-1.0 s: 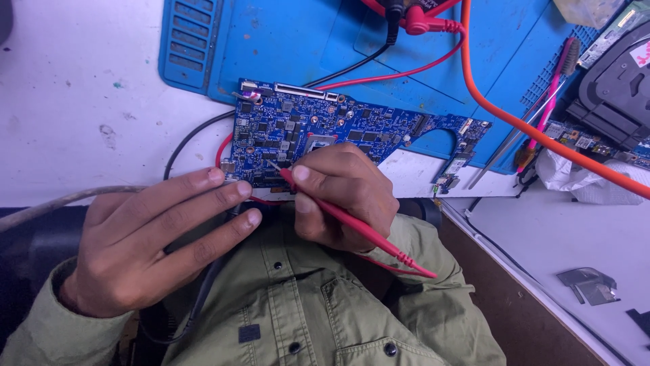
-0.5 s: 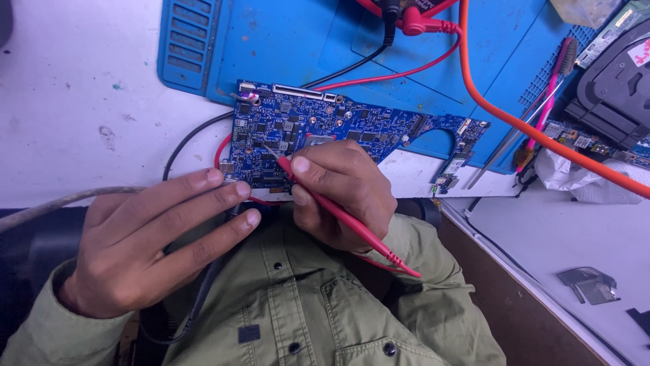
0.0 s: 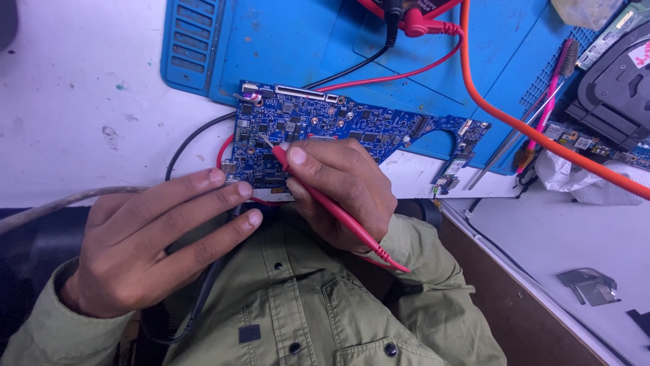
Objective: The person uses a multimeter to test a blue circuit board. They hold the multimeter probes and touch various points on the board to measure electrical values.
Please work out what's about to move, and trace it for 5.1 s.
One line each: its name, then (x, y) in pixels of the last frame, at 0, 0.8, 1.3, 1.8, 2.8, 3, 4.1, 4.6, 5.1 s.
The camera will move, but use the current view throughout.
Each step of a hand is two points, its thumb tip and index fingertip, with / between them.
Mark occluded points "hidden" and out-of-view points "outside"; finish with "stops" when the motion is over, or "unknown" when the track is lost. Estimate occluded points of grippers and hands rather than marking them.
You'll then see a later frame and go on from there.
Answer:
red multimeter probe: (329, 204) (376, 228) (365, 229) (355, 223) (355, 220) (356, 220) (355, 222) stops
left hand: (214, 221)/(256, 216) (218, 217)/(260, 212) (216, 215)/(256, 213) (223, 218)/(257, 216) (224, 218)/(258, 216) (227, 218)/(257, 216) (227, 222)/(256, 217) (227, 228)/(260, 218) (224, 250)/(262, 223)
right hand: (295, 182)/(297, 157) (339, 214)/(338, 196) (329, 206)/(329, 196) (323, 198)/(321, 185) (323, 195)/(320, 183) (323, 194)/(321, 182) (321, 198)/(319, 185) (323, 195)/(321, 184) (326, 206)/(324, 188)

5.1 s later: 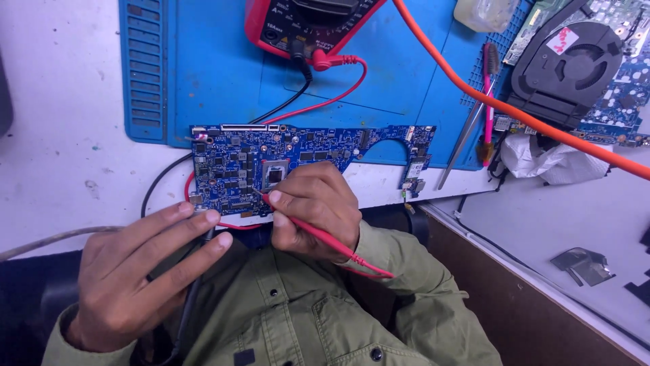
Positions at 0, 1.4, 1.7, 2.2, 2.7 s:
red multimeter probe: (309, 228) (332, 225) (315, 223) stops
right hand: (276, 214)/(274, 200) (298, 212)/(296, 200) (286, 209)/(283, 196) (280, 208)/(279, 193) (280, 208)/(280, 194)

